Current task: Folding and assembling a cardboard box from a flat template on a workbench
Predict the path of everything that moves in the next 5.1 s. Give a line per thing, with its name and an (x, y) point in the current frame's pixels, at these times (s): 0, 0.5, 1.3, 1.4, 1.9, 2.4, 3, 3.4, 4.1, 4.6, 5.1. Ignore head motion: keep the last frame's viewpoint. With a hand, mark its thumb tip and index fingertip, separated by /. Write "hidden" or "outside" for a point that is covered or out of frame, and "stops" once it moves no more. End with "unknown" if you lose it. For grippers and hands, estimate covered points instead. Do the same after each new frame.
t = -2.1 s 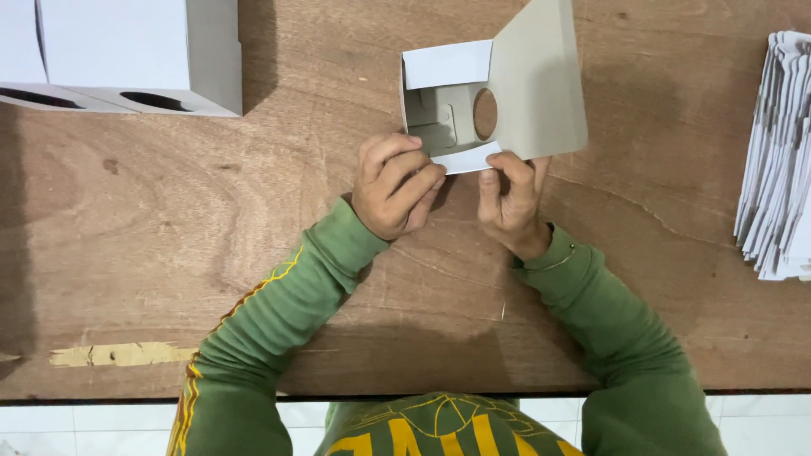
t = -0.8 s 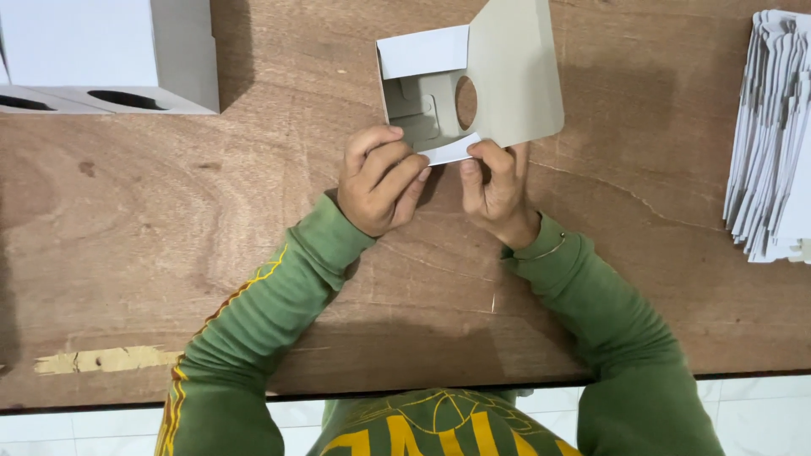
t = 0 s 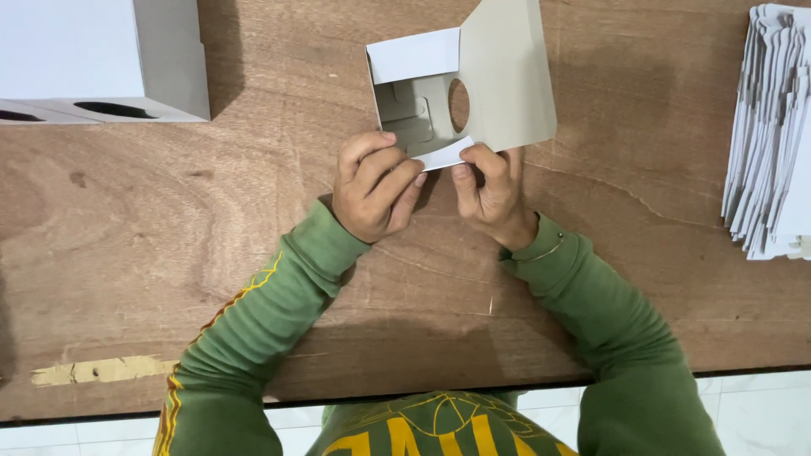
white cardboard box with round hole and open lid: (431, 99) (431, 98) (428, 99) (430, 98) (435, 101) (438, 101) (439, 105) (433, 107) (415, 108) stops
left hand: (422, 171)/(424, 163) (423, 171)/(426, 161) (415, 172)/(416, 164) (415, 172)/(417, 167) (408, 173)/(406, 167) (403, 174)/(399, 168) (411, 174)/(407, 169) (419, 180)/(415, 174) (429, 181)/(426, 175) (437, 188)/(433, 178) (432, 188)/(427, 171)
right hand: (461, 161)/(465, 152) (451, 162)/(463, 152) (471, 158)/(464, 150) (476, 158)/(470, 152) (475, 162)/(470, 162) (473, 164)/(470, 162) (470, 166)/(465, 163) (457, 173)/(457, 168) (443, 176)/(441, 174) (442, 179)/(439, 179) (456, 174)/(451, 170)

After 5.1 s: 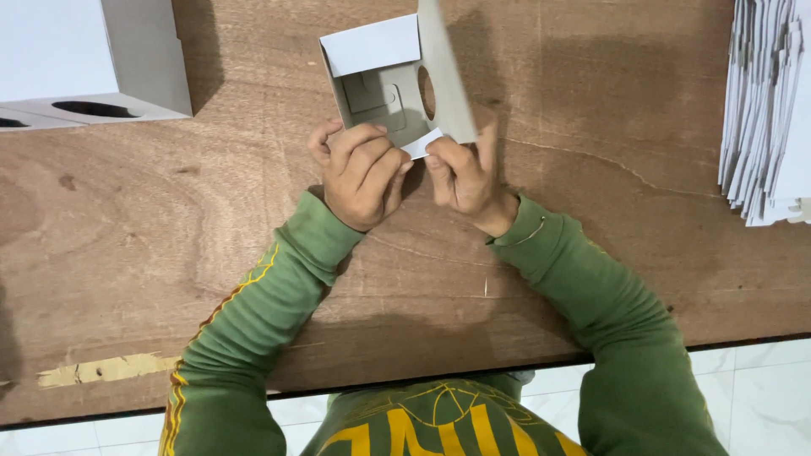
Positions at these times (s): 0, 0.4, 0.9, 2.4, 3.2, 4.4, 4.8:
white cardboard box with round hole and open lid: (387, 86) (391, 87) (398, 83) (401, 74) (397, 76) stops
left hand: (410, 167)/(405, 150) (406, 164)/(401, 154) (385, 156)/(378, 144) (386, 151)/(387, 145) stops
right hand: (438, 153)/(432, 149) (438, 149)/(435, 147) (447, 140)/(444, 135) (451, 138)/(484, 123) (446, 137)/(454, 112) (435, 141)/(466, 117) (435, 140)/(465, 116)

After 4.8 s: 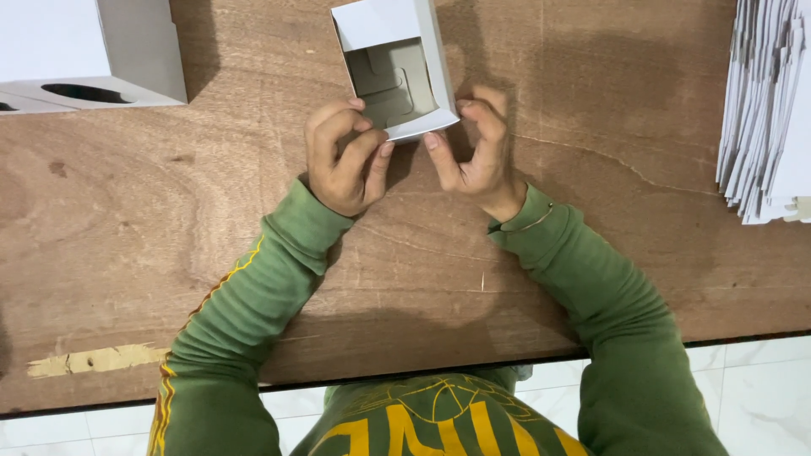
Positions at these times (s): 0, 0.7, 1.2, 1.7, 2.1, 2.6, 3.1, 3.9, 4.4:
white cardboard box with round hole and open lid: (394, 67) (393, 68) (393, 67) (405, 84) (403, 86) (410, 70) (400, 83) (410, 99) (430, 127)
left hand: (386, 140)/(385, 134) (387, 141)/(381, 136) (390, 139)/(387, 133) (403, 162)/(406, 158) (395, 164)/(400, 158) (382, 143)/(381, 137) (407, 175)/(325, 82) (444, 192)/(357, 107) (392, 188)/(344, 106)
right hand: (433, 130)/(464, 106) (429, 134)/(464, 105) (429, 132)/(460, 104) (427, 153)/(418, 147) (426, 153)/(429, 149) (444, 130)/(436, 121) (451, 142)/(454, 129) (507, 84)/(555, 41) (539, 84)/(526, 79)

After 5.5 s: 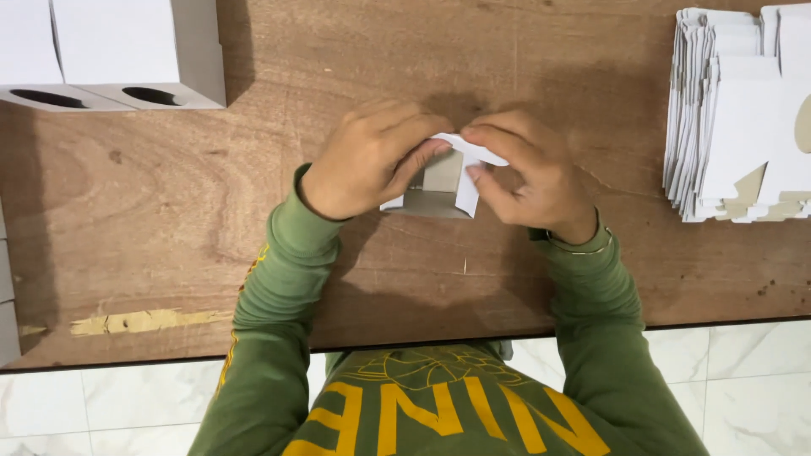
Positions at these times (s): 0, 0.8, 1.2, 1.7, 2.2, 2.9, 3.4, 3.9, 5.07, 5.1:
white cardboard box with round hole and open lid: (433, 171) (460, 139) (453, 163) (451, 203) (474, 247) (470, 218) (460, 227) (458, 204) (446, 205) (445, 205)
left hand: (446, 142)/(448, 129) (436, 139)/(428, 125) (424, 141)/(421, 135) (422, 201)/(438, 196) (460, 238)/(462, 224) (457, 193)/(450, 190) (458, 198)/(456, 191) (445, 193)/(459, 178) (441, 183)/(455, 173) (442, 183)/(453, 172)
right hand: (469, 161)/(467, 134) (494, 138)/(497, 130) (492, 150)/(497, 138) (481, 191)/(486, 191) (482, 210)/(493, 215) (483, 174)/(485, 178) (482, 183)/(485, 187) (484, 183)/(487, 187) (479, 170)/(482, 178) (478, 171)/(482, 176)

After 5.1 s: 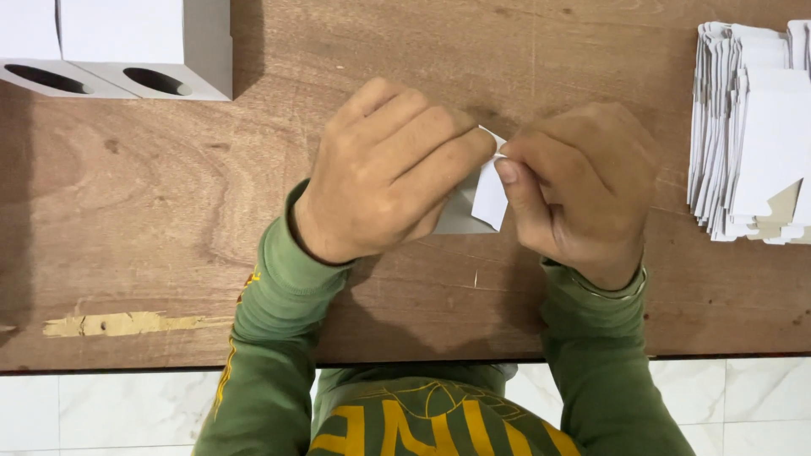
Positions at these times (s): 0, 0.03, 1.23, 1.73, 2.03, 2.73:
left hand: (472, 148)/(484, 144) (473, 147)/(482, 144) (473, 146)/(486, 143) (470, 145)/(485, 141) (451, 141)/(479, 135) (463, 137)/(483, 138)

